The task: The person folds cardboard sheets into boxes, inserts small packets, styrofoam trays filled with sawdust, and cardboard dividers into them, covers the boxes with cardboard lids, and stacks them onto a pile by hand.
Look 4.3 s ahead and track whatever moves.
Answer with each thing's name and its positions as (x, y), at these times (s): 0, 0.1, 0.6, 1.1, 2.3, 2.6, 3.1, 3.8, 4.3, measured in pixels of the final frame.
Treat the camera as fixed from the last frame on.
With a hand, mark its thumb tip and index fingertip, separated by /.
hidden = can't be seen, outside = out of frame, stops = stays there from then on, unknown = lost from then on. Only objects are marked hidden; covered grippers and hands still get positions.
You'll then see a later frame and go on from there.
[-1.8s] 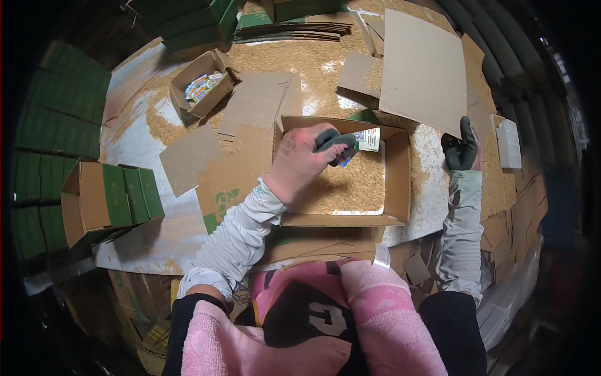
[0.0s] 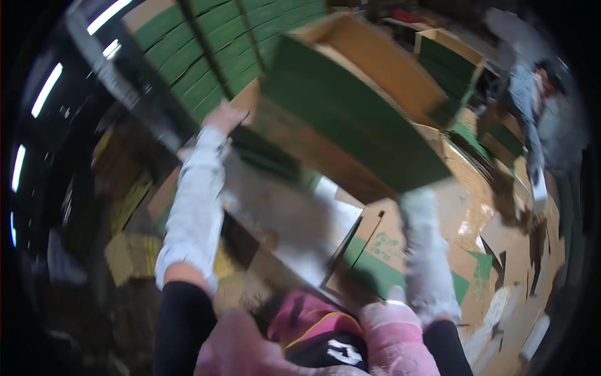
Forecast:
green and brown cardboard box: (352, 108) (299, 86) (276, 108) stops
green and brown cardboard box: (394, 258) (394, 258) (426, 262) (458, 250) (508, 263) (463, 296) (478, 274) (465, 267) (453, 270)
small colorful packet: hidden hidden hidden hidden (498, 150) (490, 269) (439, 223) (469, 261) hidden
left hand: (252, 115)/(237, 108) (232, 133)/(222, 134) (325, 238)/(324, 236) (388, 223)/(390, 215) (502, 159)/(510, 140) (472, 297)/(511, 249) (437, 223)/(451, 197) (470, 265)/(480, 263) (445, 232)/(442, 199)
right hand: (402, 170)/(407, 162) (347, 138)/(362, 136) (393, 213)/(415, 197) (441, 296)/(459, 267) (531, 247)/(530, 241) (501, 239)/(501, 234) (477, 310)/(483, 302) (464, 318)/(485, 288) (462, 295)/(484, 284)

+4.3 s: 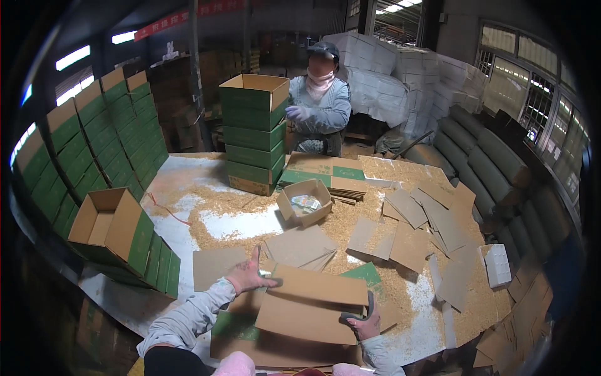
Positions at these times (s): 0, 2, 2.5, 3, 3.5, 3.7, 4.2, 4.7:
green and brown cardboard box: (310, 305) (327, 324) (346, 313) (353, 307) (353, 307) (353, 307) (342, 315) (202, 194)
foam tray of sawdust: hidden (349, 297) (342, 319) (342, 319) hidden hidden hidden hidden
cardboard divider sheet: (410, 247) (410, 247) (410, 247) (423, 249) (336, 295) (353, 310) (342, 317) (342, 317)
small colorful packet: hidden (296, 264) (301, 281) (378, 291) hidden hidden hidden hidden
left hand: (282, 278)/(271, 251) (306, 267)/(298, 264) (309, 282)/(304, 272) (366, 300)/(373, 298) (215, 278)/(213, 272) (178, 328)/(177, 305) (322, 316)/(300, 295) (71, 254)/(62, 253)
right hand: (347, 316)/(371, 293) (389, 308)/(391, 296) (406, 276)/(412, 271) (441, 269)/(440, 271) (382, 334)/(380, 330) (384, 335)/(386, 332) (367, 329)/(380, 310) (245, 228)/(246, 213)

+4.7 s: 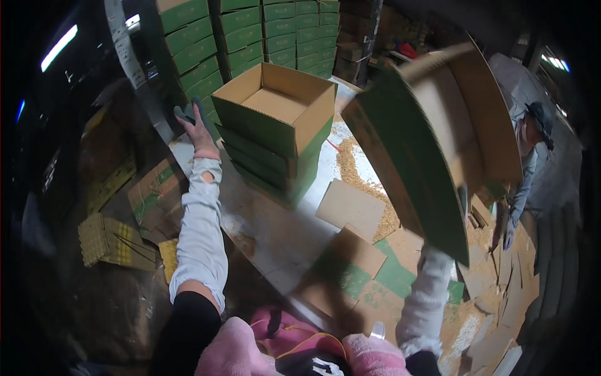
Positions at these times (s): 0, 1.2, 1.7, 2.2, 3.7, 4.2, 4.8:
green and brown cardboard box: (437, 150) (296, 100) stops
green and brown cardboard box: (376, 277) (376, 277) hidden hidden (481, 330) (498, 320) (478, 326)
grey cardboard sheet: (351, 211) (351, 211) (467, 282) (474, 272) (495, 285) stops
left hand: (203, 115)/(186, 110) (364, 248)/(352, 235) (363, 178)/(353, 166) (356, 131)/(345, 125) (426, 303)/(416, 304) (477, 295)/(480, 280) (480, 332)/(488, 328)
right hand: (450, 203)/(445, 187) (438, 330)/(454, 314) (444, 323)/(456, 309) (448, 320)/(459, 307) (492, 336)/(493, 333) (481, 358)/(484, 355) (474, 355)/(489, 336)

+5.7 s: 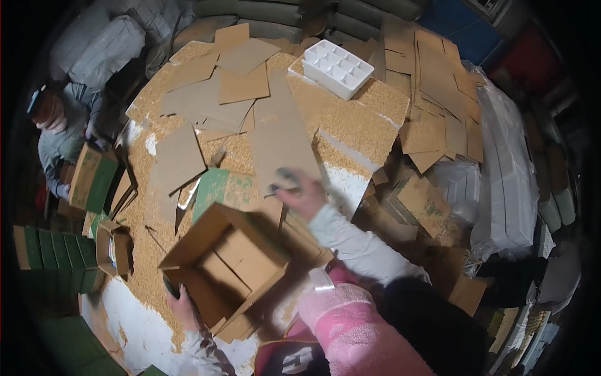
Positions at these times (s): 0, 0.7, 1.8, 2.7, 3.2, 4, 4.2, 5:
green and brown cardboard box: (225, 271) (224, 273) (253, 284) (248, 244) (248, 244) (248, 244) (248, 244) (246, 235)
foam tray of sawdust: (355, 136) (353, 153) (238, 256) (245, 244) (245, 244) (245, 244) (245, 244) hidden
grey cardboard sheet: (180, 158) (180, 158) (180, 158) (180, 158) (180, 158) (165, 122) (177, 159) (248, 239)
creased grey cardboard sheet: (160, 203) (160, 203) (160, 203) (156, 203) (90, 144) hidden hidden hidden
small colorful packet: hidden hidden hidden hidden hidden (187, 252) (230, 281) hidden
small colorful packet: hidden hidden hidden hidden hidden (209, 198) (210, 215) (179, 202)
left hand: (182, 287)/(172, 277) (185, 292)/(169, 283) (188, 271)/(180, 262) (101, 278)/(103, 279) (118, 259)/(117, 262) (162, 251)/(170, 247) (176, 263)/(172, 256) (241, 270)/(221, 265)
right hand: (285, 190)/(294, 174) (405, 145)/(392, 144) (282, 215)/(271, 190) (175, 191)/(166, 193) (143, 126)/(119, 119) (176, 93)/(176, 84) (213, 171)/(195, 152) (279, 212)/(274, 194)

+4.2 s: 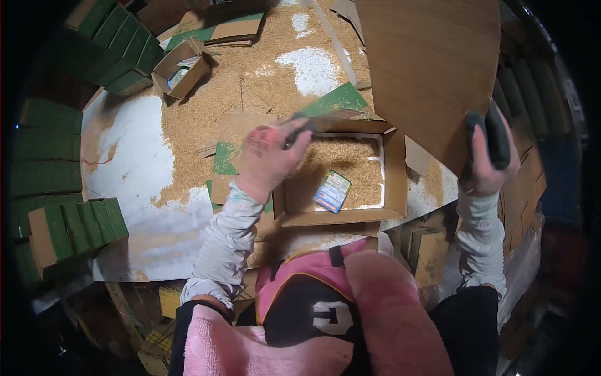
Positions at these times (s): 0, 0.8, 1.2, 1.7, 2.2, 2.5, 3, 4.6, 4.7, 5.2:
green and brown cardboard box: (340, 174) (338, 161) (133, 149) (36, 238) (32, 244) stops
green and brown cardboard box: hidden (275, 174) (275, 174) (275, 174) (281, 178) (313, 157) (312, 153) (322, 149) (317, 158) (300, 165)
grey cardboard sheet: (430, 75) (337, 166) hidden hidden hidden hidden hidden hidden hidden hidden
small colorful packet: (329, 118) (298, 82) stops
left hand: (292, 130)/(290, 120) (309, 185)/(287, 164) (74, 250)/(65, 250) (56, 269)/(54, 260) (186, 235)/(192, 228) (262, 213)/(255, 210) (213, 205)/(209, 197) (262, 216)/(258, 200) (256, 216)/(252, 199) (237, 160)/(226, 142)
right hand: (473, 128)/(477, 106) (372, 169)/(379, 152) (145, 151)/(150, 134) (35, 226)/(47, 202) (272, 171)/(276, 153) (359, 168)/(364, 154) (348, 146)/(346, 139) (395, 115)/(378, 132) (381, 123)/(372, 133) (450, 148)/(457, 159)

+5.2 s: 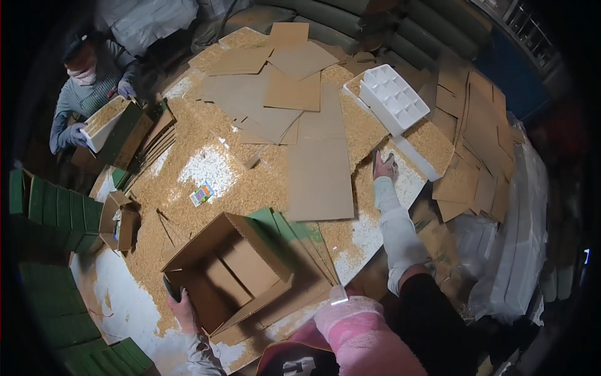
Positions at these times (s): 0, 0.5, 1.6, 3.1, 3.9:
green and brown cardboard box: (228, 273) (228, 270) (256, 263) (248, 252) (248, 252)
foam tray of sawdust: (364, 127) (377, 132) (247, 252) (228, 266) hidden
grey cardboard sheets: hidden hidden hidden (122, 255) (142, 273)
small colorful packet: (201, 195) (201, 195) (201, 195) (192, 186) hidden
left hand: (185, 288)/(172, 278) (180, 287)/(168, 276) (201, 249)/(194, 236) (127, 280)/(125, 278) (236, 291)/(235, 286)
right hand: (375, 152)/(392, 156) (397, 138)/(420, 139) (296, 210)/(294, 192) (185, 188)/(176, 180) (315, 209)/(309, 187)

